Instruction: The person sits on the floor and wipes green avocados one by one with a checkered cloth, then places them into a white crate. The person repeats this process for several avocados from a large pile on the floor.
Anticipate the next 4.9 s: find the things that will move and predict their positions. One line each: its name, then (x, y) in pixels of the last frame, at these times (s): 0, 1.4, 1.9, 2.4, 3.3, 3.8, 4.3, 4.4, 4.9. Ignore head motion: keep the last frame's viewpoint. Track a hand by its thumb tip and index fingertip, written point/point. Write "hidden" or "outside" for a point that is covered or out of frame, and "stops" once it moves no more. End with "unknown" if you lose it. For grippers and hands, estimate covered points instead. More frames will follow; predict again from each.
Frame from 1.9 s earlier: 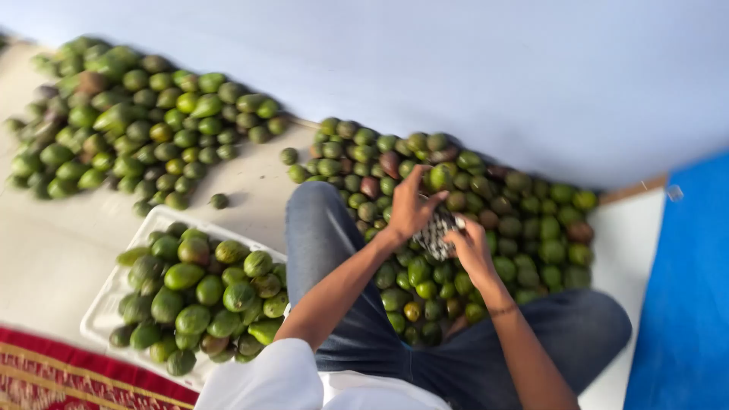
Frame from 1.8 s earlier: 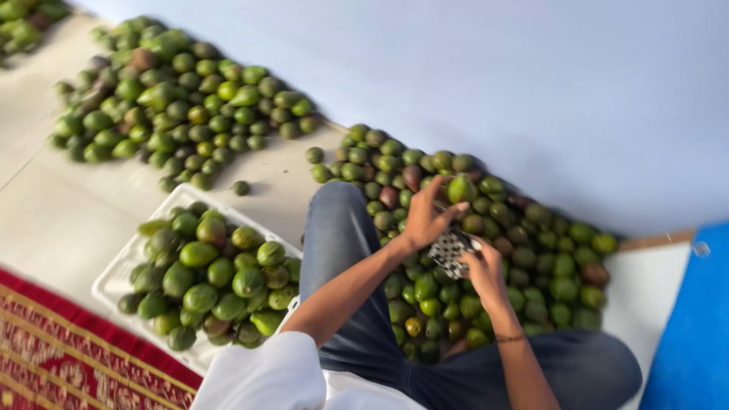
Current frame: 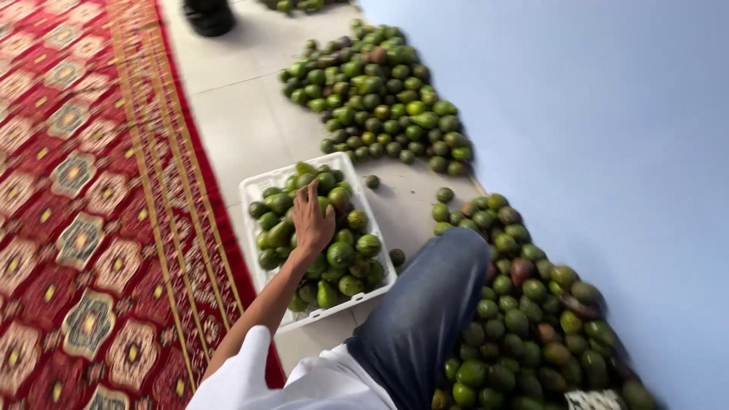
black and white checkered cloth: (592, 401) hidden hidden hidden (585, 360) (601, 356) (598, 362) (576, 354) (587, 355)
oval green avocado: hidden hidden hidden outside (557, 337) (556, 356) (558, 364) (559, 364) (565, 362)
left hand: (330, 207)/(316, 182) outside outside (714, 395)/outside (573, 320)/(565, 339) (582, 336)/(561, 368) (591, 345)/(560, 374) (589, 338)/(562, 368) (585, 340)/(570, 354)
right hand: (578, 396)/(586, 379) (497, 375)/(505, 357) (487, 371)/(502, 380) (501, 385)/(496, 375) (576, 377)/(590, 348) (597, 387)/(595, 355) (592, 383)/(581, 360) (572, 381)/(556, 354) (587, 381)/(578, 354)

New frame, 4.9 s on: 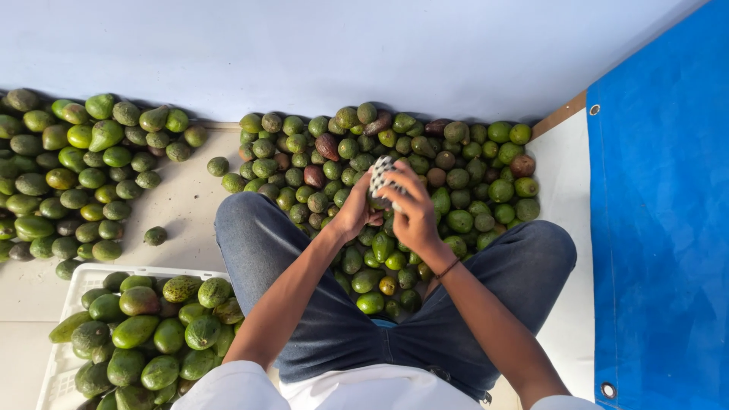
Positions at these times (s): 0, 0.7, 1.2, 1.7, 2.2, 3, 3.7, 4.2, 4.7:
black and white checkered cloth: (383, 180) (407, 178) (407, 176) (405, 173) (410, 167) (400, 172) (399, 173) (413, 169) (413, 176)
oval green avocado: (386, 192) (389, 182) (384, 174) (380, 171) (389, 165) (378, 167) (387, 173) (394, 178) (389, 174)
left hand: (377, 167)/(386, 178) (372, 163)/(370, 163) (365, 157)/(383, 158) (377, 166)/(377, 162) (389, 166)/(386, 146) (382, 166)/(377, 151) (404, 192)/(392, 168) (397, 183)/(390, 155) (389, 177)/(379, 163)
right hand: (401, 192)/(378, 188) (410, 187)/(409, 160) (411, 187)/(411, 156) (413, 187)/(410, 156) (419, 180)/(417, 151) (414, 186)/(405, 156) (417, 184)/(399, 162) (418, 189)/(414, 156) (416, 185)/(419, 156)

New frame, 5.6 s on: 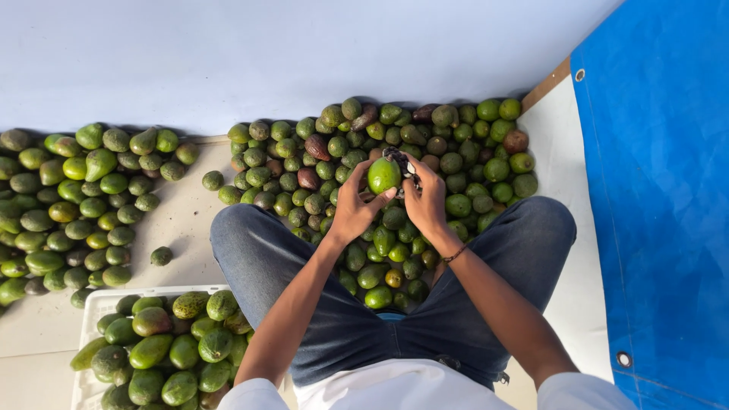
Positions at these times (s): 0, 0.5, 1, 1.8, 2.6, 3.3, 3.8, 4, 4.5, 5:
black and white checkered cloth: (400, 166) (404, 168) (397, 160) (397, 198) (380, 168) (387, 165) (398, 166) (391, 165) (401, 167) (385, 200)
oval green avocado: (384, 177) (382, 171) (387, 179) (380, 177) (367, 182) (369, 171) (373, 176) (371, 173) (376, 176) (350, 164)
left hand: (397, 189)/(379, 160) (391, 183)/(373, 157) (397, 192)/(379, 161) (392, 191)/(372, 166) (346, 161)/(370, 167) (365, 167)/(366, 156) (374, 169)/(375, 158) (374, 167)/(376, 159) (373, 169)/(367, 154) (339, 159)/(338, 143)
right hand: (411, 178)/(401, 151) (407, 180)/(401, 152) (412, 179)/(400, 147) (400, 186)/(395, 184) (393, 186)/(382, 163) (397, 180)/(393, 165) (400, 181)/(401, 155) (402, 180)/(398, 160) (405, 181)/(405, 159) (397, 194)/(393, 187)

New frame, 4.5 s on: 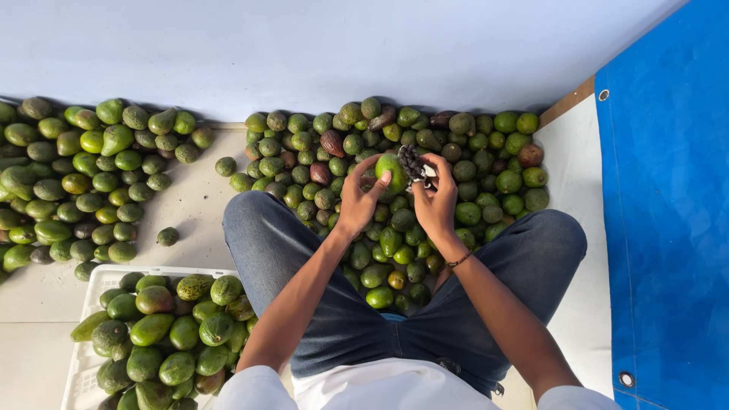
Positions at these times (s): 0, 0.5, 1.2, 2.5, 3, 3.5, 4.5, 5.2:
black and white checkered cloth: (416, 167) (395, 200) (422, 193) (544, 148) (584, 144) (577, 143) (415, 174) (421, 172)
oval green avocado: (391, 173) (367, 159) (108, 387) (112, 357) stops
pear-shaped green avocado: hidden hidden (447, 200) (447, 200) (440, 201) (438, 186) (393, 158) (396, 160)
left hand: (388, 167)/(383, 151) (355, 154)/(355, 138) (98, 370)/(91, 375) (399, 147)/(399, 139) (461, 202)/(452, 177) (461, 191)/(447, 169) (400, 166)/(395, 147) (402, 164)/(397, 153)
right hand: (418, 182)/(420, 159) (408, 195)/(404, 187) (438, 192)/(428, 180) (552, 163)/(560, 160) (593, 157)/(594, 158) (584, 160)/(589, 166) (427, 181)/(411, 160) (426, 181)/(420, 153)

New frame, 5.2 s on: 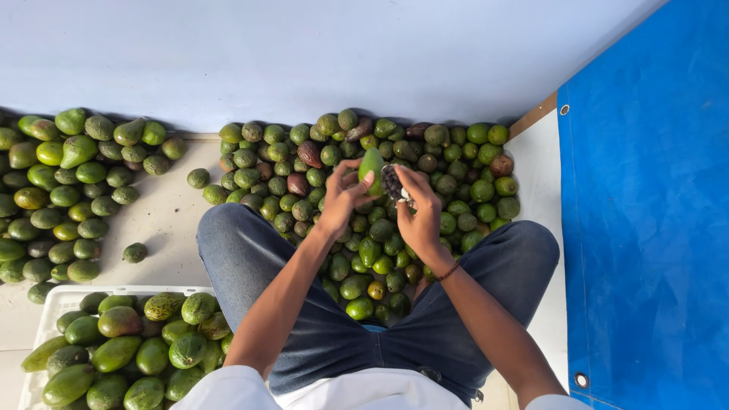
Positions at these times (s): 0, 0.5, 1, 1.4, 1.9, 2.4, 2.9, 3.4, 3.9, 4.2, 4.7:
black and white checkered cloth: (395, 183) (390, 174) (394, 169) (402, 169) (405, 172) (395, 176) (402, 174) (400, 176) (394, 177) stops
pear-shaped green avocado: (371, 171) (371, 164) (379, 187) (380, 189) (384, 191) (376, 186) stops
left hand: (377, 176)/(371, 164) (373, 170)/(373, 154) (371, 174)/(378, 164) (373, 175)/(383, 166) (375, 171)/(397, 181) (364, 169)/(370, 170) (365, 169)/(383, 170) (366, 166)/(384, 200) (357, 168)/(379, 198) (366, 168)/(384, 189) (361, 166)/(384, 187)
right hand: (400, 192)/(393, 165) (404, 185)/(388, 160) (409, 177)/(383, 163) (415, 180)/(391, 164) (417, 175)/(401, 159) (407, 184)/(391, 169) (408, 185)/(398, 164) (404, 190)/(399, 163) stops

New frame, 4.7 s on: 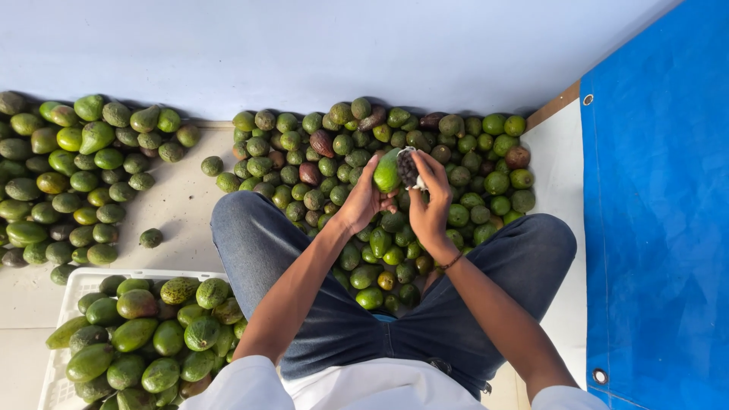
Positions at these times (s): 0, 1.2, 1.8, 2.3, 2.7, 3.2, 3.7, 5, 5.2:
left hand: (374, 153)/(397, 175) (378, 152)/(393, 161) (372, 153)/(392, 158) (363, 150)/(400, 174) (374, 149)/(398, 152) (381, 156)/(393, 154) (392, 165)/(392, 161) (379, 159)/(377, 168) (381, 160)/(383, 165)
right hand: (413, 180)/(408, 156) (409, 185)/(389, 174) (414, 184)/(392, 169) (414, 181)/(406, 159) (418, 172)/(415, 147) (412, 173)/(393, 157) (423, 177)/(405, 154) (417, 187)/(404, 167) (424, 180)/(419, 154)

